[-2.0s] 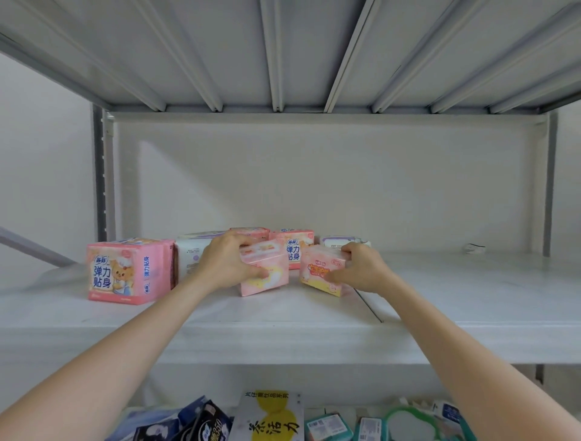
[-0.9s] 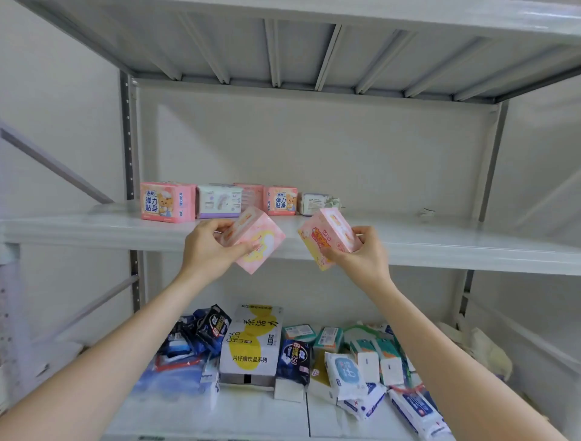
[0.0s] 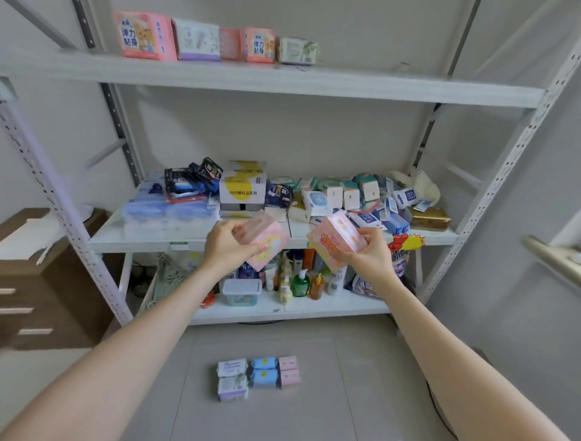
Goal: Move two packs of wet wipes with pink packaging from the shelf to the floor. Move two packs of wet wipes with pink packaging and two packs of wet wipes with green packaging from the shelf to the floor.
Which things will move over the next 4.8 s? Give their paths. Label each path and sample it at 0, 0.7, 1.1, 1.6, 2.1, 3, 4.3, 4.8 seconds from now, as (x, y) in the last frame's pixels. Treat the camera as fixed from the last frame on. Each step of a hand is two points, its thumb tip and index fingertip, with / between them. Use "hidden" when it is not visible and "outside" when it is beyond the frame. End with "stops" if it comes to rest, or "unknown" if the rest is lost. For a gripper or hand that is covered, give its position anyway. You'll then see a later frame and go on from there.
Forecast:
small pale pink pack: (265, 240) (290, 332) (293, 352) (291, 382) (291, 392) (291, 389) stops
small pale pink pack: (336, 239) (350, 348) (329, 377) (316, 411) (303, 420) (293, 409) (294, 395) (294, 395)
left hand: (266, 246)/(247, 224) (289, 346)/(275, 325) (290, 364)/(280, 346) (292, 393)/(285, 379) (290, 405)/(287, 389) (285, 396)/(285, 392) (275, 413)/(269, 400) (273, 361)/(266, 345)
right hand: (331, 253)/(355, 232) (345, 360)/(361, 340) (321, 384)/(336, 367) (324, 418)/(320, 401) (311, 428)/(306, 410) (293, 413)/(298, 394) (306, 403)/(309, 385) (303, 351)/(306, 332)

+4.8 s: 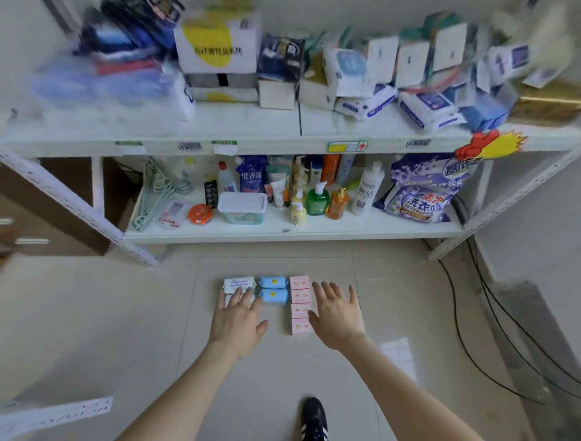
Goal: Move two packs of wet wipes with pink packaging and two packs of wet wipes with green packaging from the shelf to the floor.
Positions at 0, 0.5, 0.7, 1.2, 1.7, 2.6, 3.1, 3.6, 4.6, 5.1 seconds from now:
left hand: (266, 315)/(259, 291) (206, 201)/(193, 153) (125, 76)/outside unknown
right hand: (309, 305)/(315, 277) (272, 182)/(290, 126) (241, 59)/outside unknown

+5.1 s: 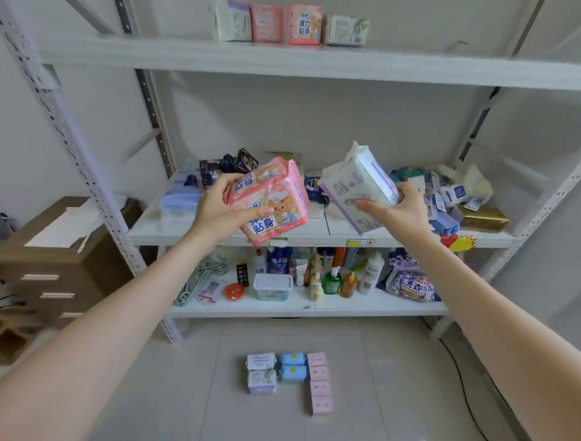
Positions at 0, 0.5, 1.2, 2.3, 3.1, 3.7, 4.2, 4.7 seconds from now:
pink pack with bear print: (269, 200) (286, 329) (243, 368) (231, 425) (253, 420) (312, 390) (340, 358) (341, 359)
pale green pack with purple stripe: (359, 189) (363, 317) (310, 357) (262, 403) (270, 404) stops
left hand: (272, 210)/(247, 178) (290, 343)/(270, 308) (247, 380)/(233, 353) (233, 434)/(225, 415) (251, 431)/(247, 407) (306, 393)/(304, 373) (333, 364)/(331, 345) (335, 370)/(333, 350)
right hand: (355, 199)/(381, 187) (364, 334)/(382, 315) (309, 370)/(322, 353) (264, 415)/(269, 393) (260, 433)/(261, 411) (319, 400)/(321, 385) (347, 367)/(349, 355) (348, 370)/(349, 356)

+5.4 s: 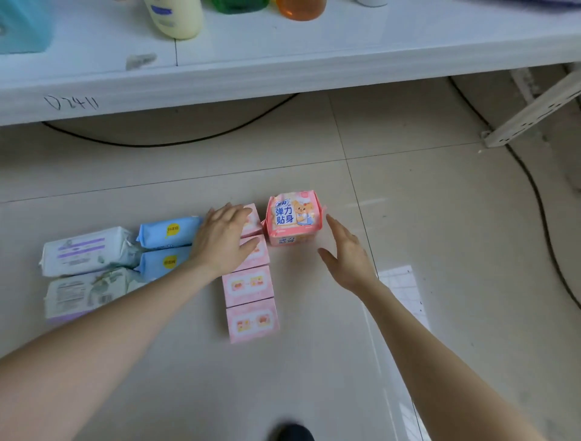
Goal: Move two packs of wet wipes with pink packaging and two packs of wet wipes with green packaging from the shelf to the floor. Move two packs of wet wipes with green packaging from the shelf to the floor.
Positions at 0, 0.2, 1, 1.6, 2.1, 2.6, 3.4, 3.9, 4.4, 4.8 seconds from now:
left hand: (258, 238)/(248, 211) (239, 266)/(230, 231) unknown
right hand: (321, 248)/(330, 215) (320, 268)/(331, 231) unknown

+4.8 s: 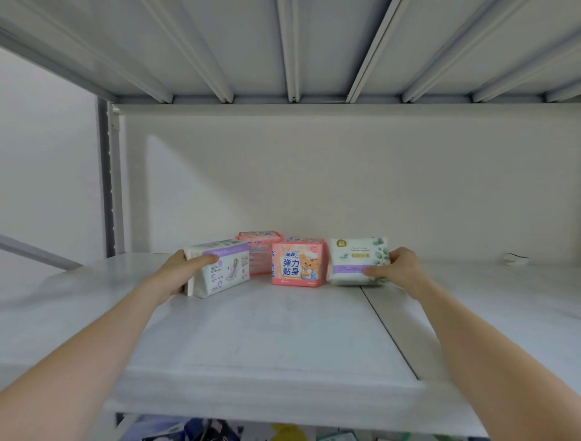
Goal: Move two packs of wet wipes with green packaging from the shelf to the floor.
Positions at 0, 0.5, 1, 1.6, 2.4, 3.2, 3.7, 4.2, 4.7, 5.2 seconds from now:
pale green pack with purple stripe: (219, 267) (225, 281) (204, 305) (123, 383) hidden hidden hidden hidden hidden hidden
pale green pack with purple stripe: (358, 262) (335, 270) (328, 287) (395, 351) hidden hidden hidden hidden hidden hidden
left hand: (219, 259)/(216, 254) (216, 271)/(217, 264) (190, 292)/(188, 276) (91, 352)/(105, 331) unknown
right hand: (362, 273)/(381, 266) (341, 277)/(360, 255) (334, 290)/(356, 270) (410, 361)/(439, 325) unknown

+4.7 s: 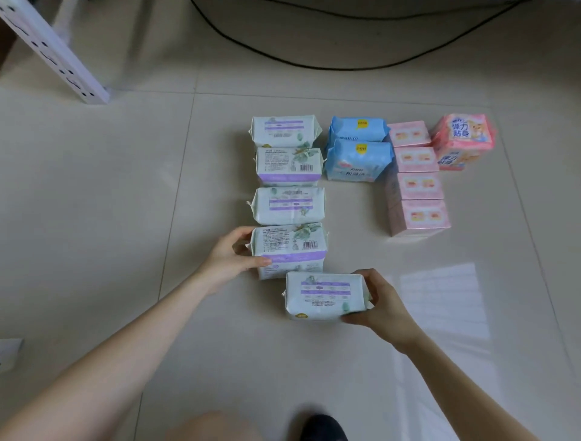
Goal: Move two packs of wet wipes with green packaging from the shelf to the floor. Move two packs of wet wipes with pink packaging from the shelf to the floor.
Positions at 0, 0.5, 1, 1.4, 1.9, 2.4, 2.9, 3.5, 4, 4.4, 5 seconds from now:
pale green pack with purple stripe: (289, 249) (286, 244) (283, 242) (290, 234) (290, 234) (290, 234) hidden hidden hidden hidden hidden
pale green pack with purple stripe: (326, 296) (288, 288) (285, 287) (286, 296) (286, 296) (286, 296) hidden hidden hidden hidden hidden
left hand: (268, 262)/(262, 234) (262, 253)/(263, 242) (261, 252)/(263, 241) (244, 254)/(232, 238) (186, 295)/(177, 220) unknown
right hand: (344, 321)/(351, 285) (304, 308)/(316, 259) (300, 308)/(315, 262) (317, 316)/(330, 266) (398, 340)/(408, 230) unknown

